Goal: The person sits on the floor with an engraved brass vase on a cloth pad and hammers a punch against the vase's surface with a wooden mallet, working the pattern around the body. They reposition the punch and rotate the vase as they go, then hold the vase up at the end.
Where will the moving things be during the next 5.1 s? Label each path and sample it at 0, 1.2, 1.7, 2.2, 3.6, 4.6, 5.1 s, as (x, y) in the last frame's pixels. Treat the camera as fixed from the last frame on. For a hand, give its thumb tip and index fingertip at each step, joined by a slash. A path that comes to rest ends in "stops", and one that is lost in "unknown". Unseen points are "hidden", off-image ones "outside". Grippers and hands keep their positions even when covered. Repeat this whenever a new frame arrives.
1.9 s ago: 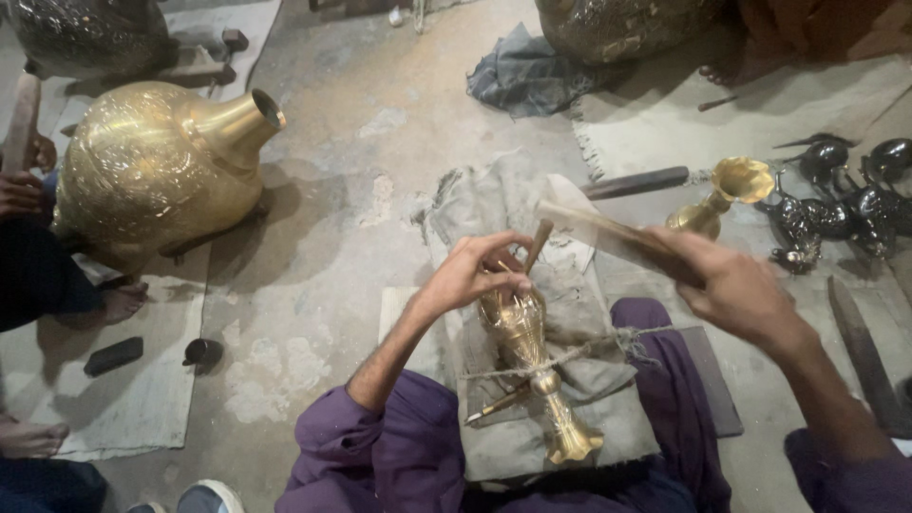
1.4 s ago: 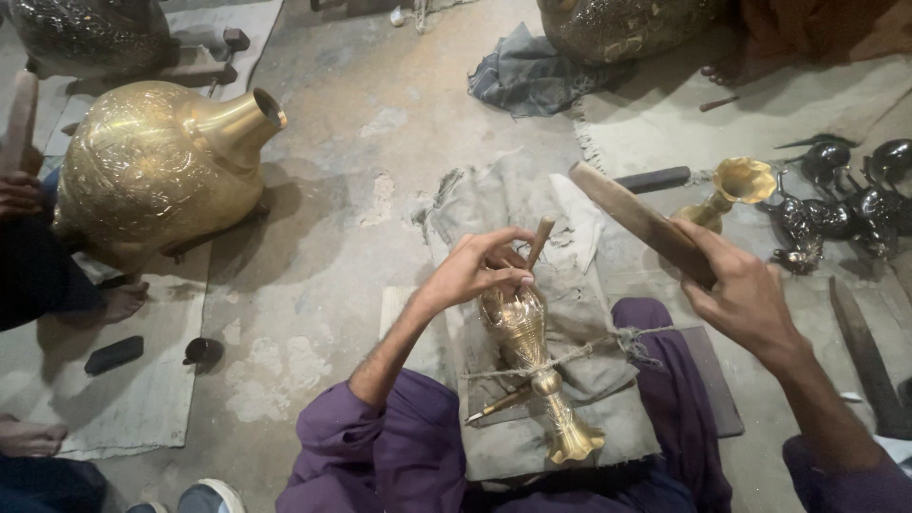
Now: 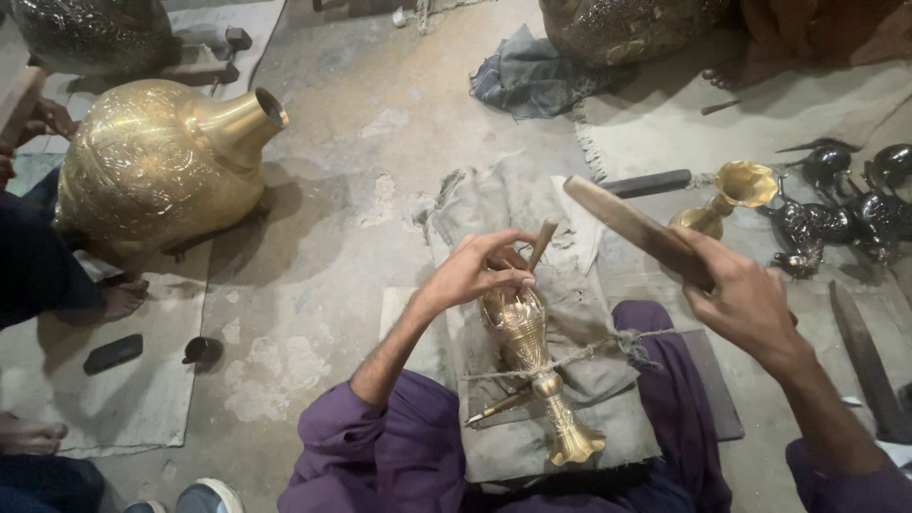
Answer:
flat wooden mallet stick: (661, 244) (668, 247) (670, 227) (655, 250) (666, 245) (686, 218) (666, 240)
right hand: (685, 283)/(677, 224) (679, 285)/(665, 225) (689, 271)/(682, 206) (683, 279)/(660, 232) (673, 281)/(655, 218) (688, 262)/(686, 196) (691, 267)/(670, 218)

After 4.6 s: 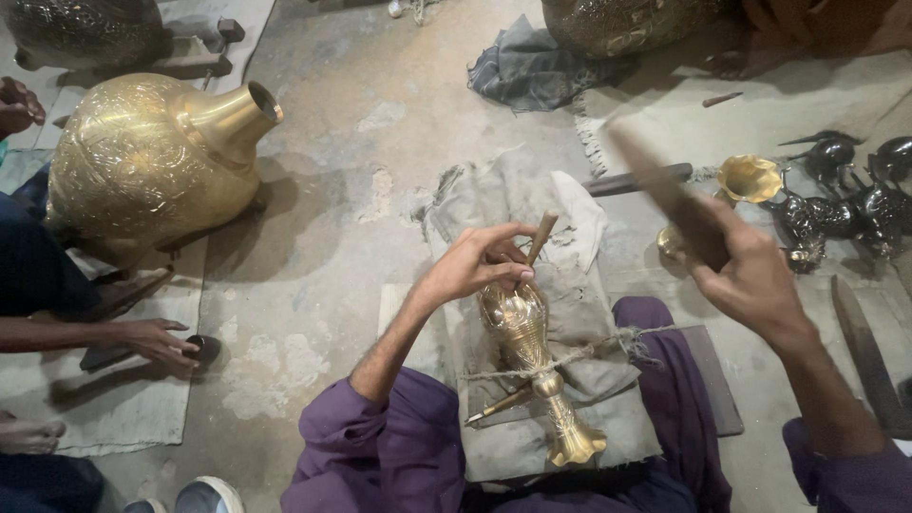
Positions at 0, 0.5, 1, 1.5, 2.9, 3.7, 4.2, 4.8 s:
flat wooden mallet stick: (687, 214) (667, 235) (668, 238) (660, 236) (668, 232) (685, 217) (674, 234) (687, 198)
right hand: (689, 258)/(687, 191) (692, 262)/(670, 214) (682, 265)/(670, 218) (671, 275)/(671, 216) (669, 277)/(683, 219) (681, 253)/(684, 182) (673, 265)/(674, 208) (679, 260)/(694, 192)

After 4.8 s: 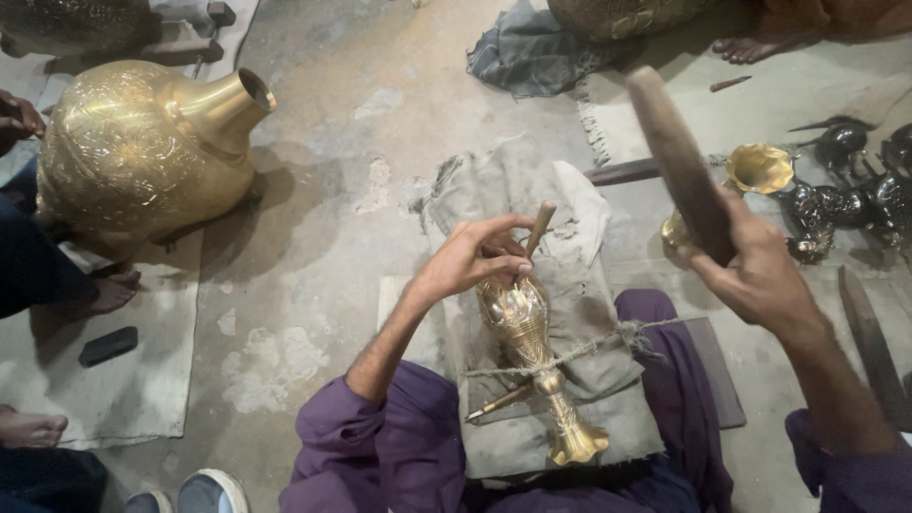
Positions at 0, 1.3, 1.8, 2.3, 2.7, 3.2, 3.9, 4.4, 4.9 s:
flat wooden mallet stick: (694, 188) (664, 233) (675, 237) (669, 214) (692, 177) (679, 251) hidden hidden hidden
brown metal punch: (537, 234) (535, 230) (531, 231) (530, 229) (529, 229) (460, 298) (381, 378) (543, 384) (483, 340)
left hand: (525, 265)/(536, 223) (525, 265)/(532, 224) (523, 268)/(527, 225) (521, 264)/(527, 219) (521, 262)/(528, 217) (481, 241)/(473, 203) (400, 370)/(397, 363) (567, 364)/(560, 357) (548, 367)/(538, 366)
right hand: (684, 252)/(701, 182) (706, 266)/(676, 211) (689, 270)/(665, 211) (706, 247)/(684, 191) (687, 236)/(703, 163) (713, 279)/(692, 230) (638, 468)/(628, 447) (588, 397)/(584, 381) (588, 412)/(597, 401)

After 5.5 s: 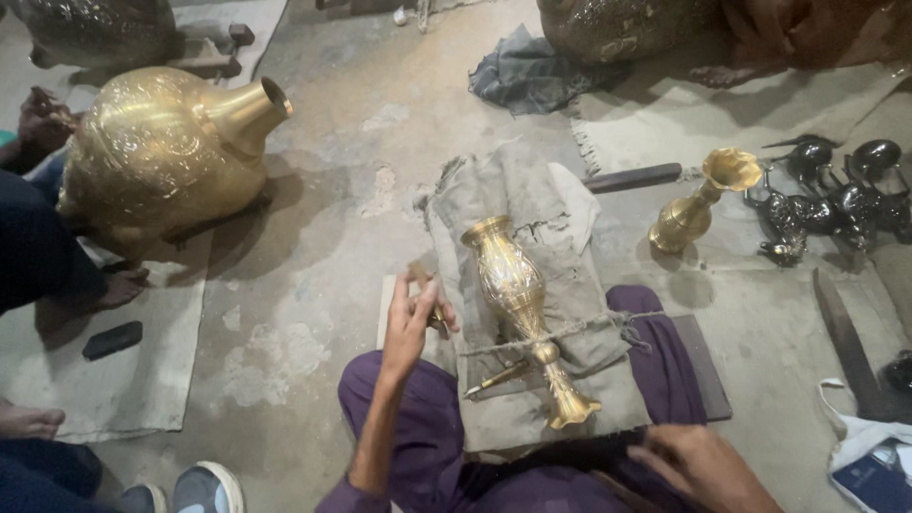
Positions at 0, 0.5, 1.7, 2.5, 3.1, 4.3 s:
flat wooden mallet stick: hidden hidden (668, 291) (702, 298) (661, 300) (685, 289)
brown metal punch: (422, 289) (499, 228) (561, 276) (561, 273) (557, 266) (549, 258)
left hand: (431, 286)/(433, 276) (504, 257)/(502, 210) (531, 295)/(565, 265) (534, 293)/(564, 263) (533, 288)/(561, 255) (531, 285)/(552, 249)
right hand: (637, 458)/(645, 447) (623, 478)/(601, 438) (634, 346)/(655, 326) (664, 338)/(678, 313) (661, 340)/(681, 294) (680, 325)/(698, 267)

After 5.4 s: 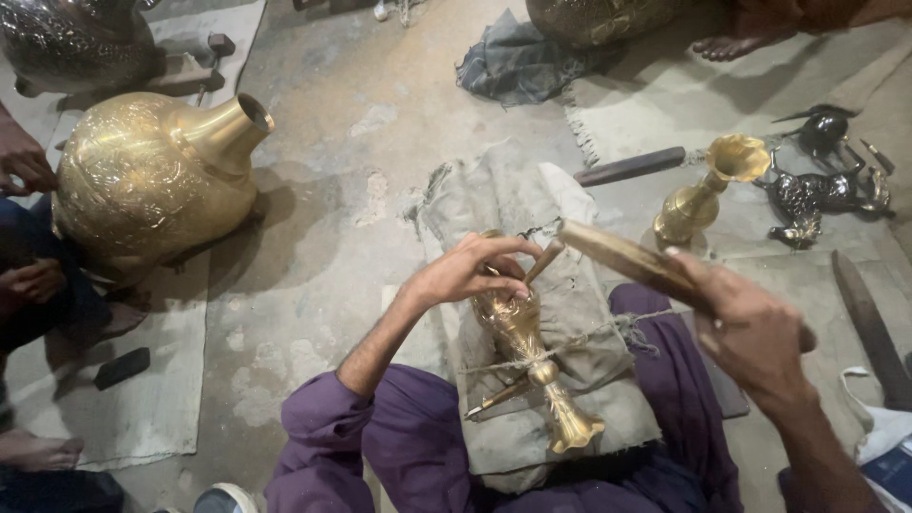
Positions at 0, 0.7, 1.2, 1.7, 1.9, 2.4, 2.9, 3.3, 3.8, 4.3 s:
flat wooden mallet stick: (667, 278) (717, 245) (675, 267) (670, 263) (662, 265) (679, 249) (704, 236) (669, 263) (667, 253) (662, 263)
right hand: (693, 305)/(679, 251) (684, 291)/(694, 237) (699, 305)/(685, 239) (693, 288)/(684, 235) (683, 287)/(675, 238) (701, 292)/(697, 225) (691, 288)/(676, 227) (699, 293)/(675, 239) (691, 277)/(674, 227) (685, 284)/(667, 235)

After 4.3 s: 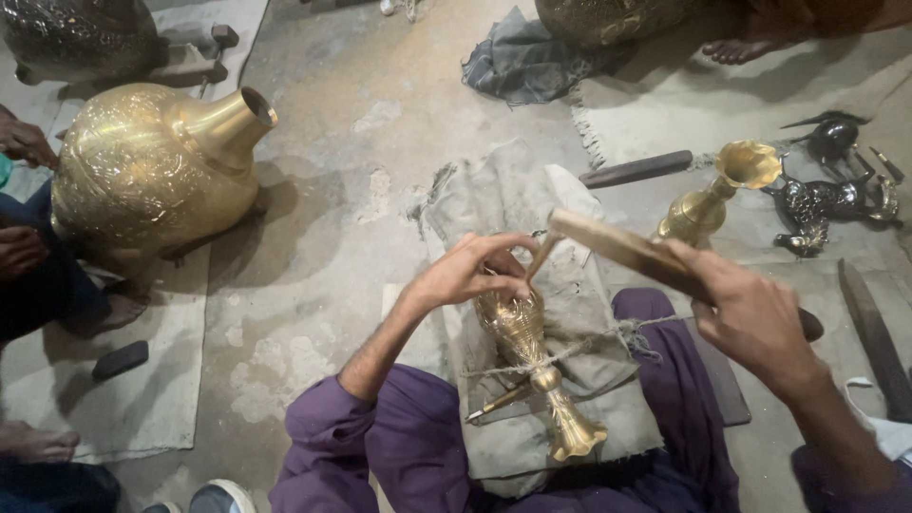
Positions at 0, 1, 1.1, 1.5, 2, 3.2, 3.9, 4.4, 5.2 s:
flat wooden mallet stick: (667, 268) (711, 231) (668, 265) (704, 235) (708, 213) (675, 253) (673, 252) (666, 256) (676, 245)
right hand: (689, 289)/(673, 240) (687, 290)/(677, 233) (697, 293)/(676, 242) (695, 287)/(689, 217) (679, 278)/(679, 217) (699, 289)/(686, 227) (695, 275)/(676, 223) (693, 287)/(674, 230) (681, 271)/(680, 213)

